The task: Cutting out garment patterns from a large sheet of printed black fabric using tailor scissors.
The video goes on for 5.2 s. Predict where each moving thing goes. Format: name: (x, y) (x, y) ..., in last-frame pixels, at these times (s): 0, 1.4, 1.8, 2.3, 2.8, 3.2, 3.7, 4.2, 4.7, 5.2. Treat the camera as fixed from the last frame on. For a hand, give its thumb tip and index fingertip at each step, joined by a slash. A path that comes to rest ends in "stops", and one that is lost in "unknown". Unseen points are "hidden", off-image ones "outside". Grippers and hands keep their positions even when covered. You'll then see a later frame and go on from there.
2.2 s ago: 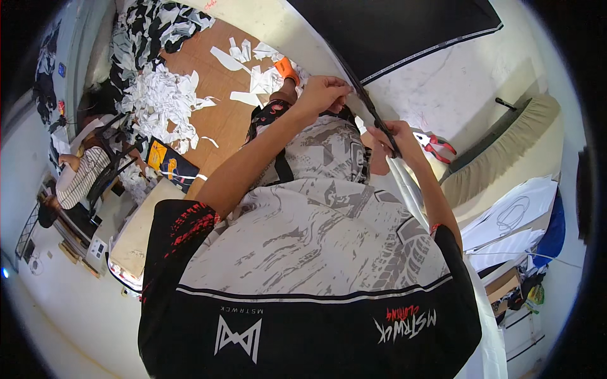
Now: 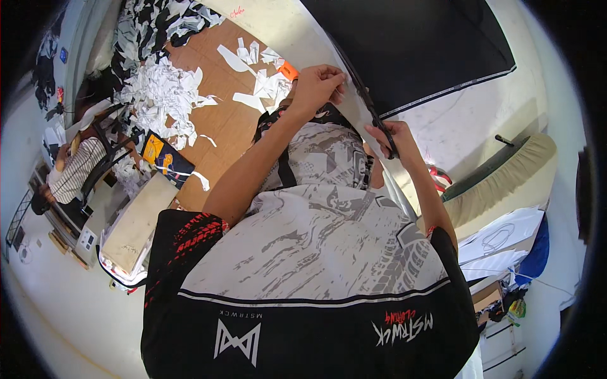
black tailor scissors: (370, 106) (357, 73) (343, 47) (338, 32) (330, 14) (327, 6) (343, 30) (451, 92) (373, 123) (346, 106)
black printed fabric panel: (413, 47) (412, 21) (402, 7) outside outside outside (435, 36) stops
white fabric offcut with thin strip: (349, 87) (346, 83) (352, 88) (355, 90) (354, 86) (352, 81) (328, 67) (227, 3) (317, 26) (317, 26)
left hand: (345, 75)/(345, 78) (350, 89)/(350, 94) (353, 92)/(354, 95) (358, 94)/(357, 98) (362, 95)/(361, 99) (359, 93)/(359, 98) (318, 71)/(322, 72) (186, 55)/(176, 59) (273, 9)/outside (317, 39)/(280, 2)
right hand: (365, 128)/(378, 143) (347, 80)/(361, 96) (337, 60)/(358, 79) (326, 41)/(350, 61) (320, 23)/(345, 41) (306, 8)/(336, 27) (330, 43)/(351, 59) (423, 116)/(440, 125) (356, 158)/(361, 164) (332, 133)/(326, 141)

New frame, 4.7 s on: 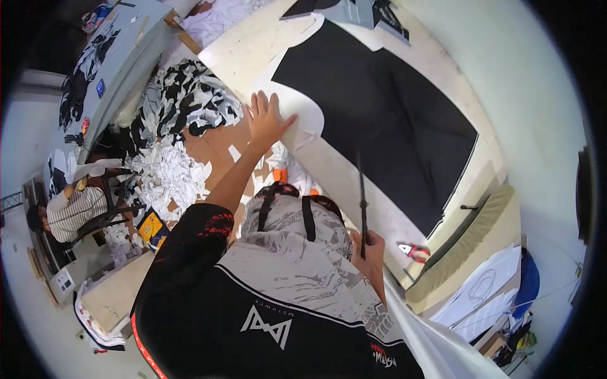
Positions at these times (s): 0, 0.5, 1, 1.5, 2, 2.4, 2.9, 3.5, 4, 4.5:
black tailor scissors: (363, 207) (342, 197) (343, 191) (351, 192) (358, 184) (358, 169) (368, 159) (357, 141) (348, 130) (337, 119)
left hand: (295, 118)/(273, 94) (322, 144)/(301, 113) (328, 149)/(306, 118) (327, 148)/(305, 117) (335, 148)/(307, 114) (334, 147)/(304, 112) (329, 150)/(300, 113) unknown
right hand: (351, 235)/(355, 240) (332, 217)/(328, 225) (331, 205)/(327, 214) (340, 212)/(341, 225) (355, 208)/(359, 218) (358, 192)/(366, 202) (376, 182)/(388, 189) (369, 161)/(384, 168) (362, 149)/(378, 155) (354, 136)/(371, 141)

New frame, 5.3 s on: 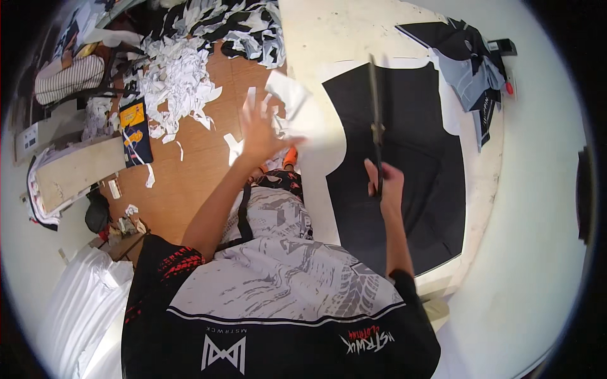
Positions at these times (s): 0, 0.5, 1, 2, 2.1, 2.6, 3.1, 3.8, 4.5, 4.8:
black tailor scissors: (377, 131) (437, 256) (309, 264) (308, 233) (309, 234) (324, 220) (333, 213) (292, 255) (300, 242) (303, 245)
black printed fabric panel: (403, 156) (406, 204) (406, 230) (406, 230) (406, 230) (406, 230) (406, 230) (409, 236) (384, 242) (377, 241)
left hand: (299, 138)/(271, 93) (318, 125)/(324, 101) (314, 188)/(333, 189) (309, 197)/(320, 202) (309, 198)/(320, 203) (309, 201)/(321, 205) (310, 203)/(322, 206) (356, 236)/(381, 226) (329, 224)/(324, 220) (340, 221)/(335, 220)
right hand: (366, 162)/(370, 178) (418, 256)/(415, 264) (287, 278)/(282, 280) (284, 250)/(282, 258) (287, 250)/(285, 258) (297, 238)/(293, 248) (309, 229)/(304, 239) (267, 267)/(262, 274) (278, 252)/(268, 257) (280, 256)/(273, 260)

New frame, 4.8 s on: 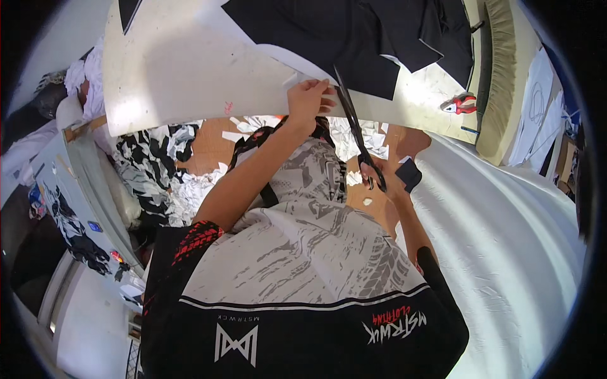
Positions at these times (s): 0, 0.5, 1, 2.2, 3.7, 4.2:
black tailor scissors: (357, 131) (350, 122) (352, 123) (324, 94) (294, 68) (287, 66)
black printed fabric panel: (365, 36) (358, 33) (357, 30) (342, 19) (374, 33) (374, 33)
left hand: (327, 80)/(328, 85) (315, 81)/(317, 87) (301, 83)/(305, 89) (291, 91)/(295, 97) (263, 99)/(245, 82) (263, 105)/(246, 85)
right hand: (359, 164)/(364, 174) (356, 156)/(366, 168) (365, 156)/(377, 163) (342, 122)/(359, 129) (327, 88)/(352, 88) (317, 85)/(344, 80)

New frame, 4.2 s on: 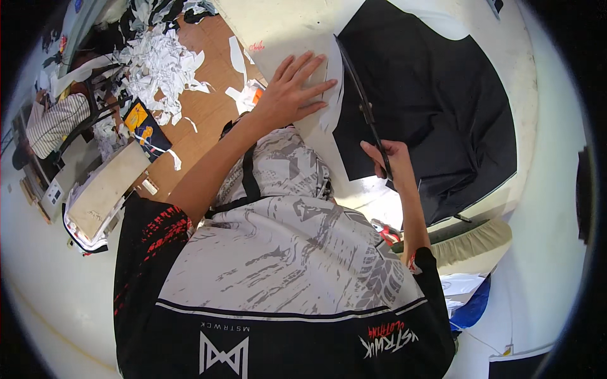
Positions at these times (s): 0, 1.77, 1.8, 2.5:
black tailor scissors: (366, 110) (338, 147) stops
left hand: (321, 103)/(336, 84) (351, 107)/(379, 84) stops
right hand: (362, 144)/(376, 162) (312, 172)/(312, 180) stops

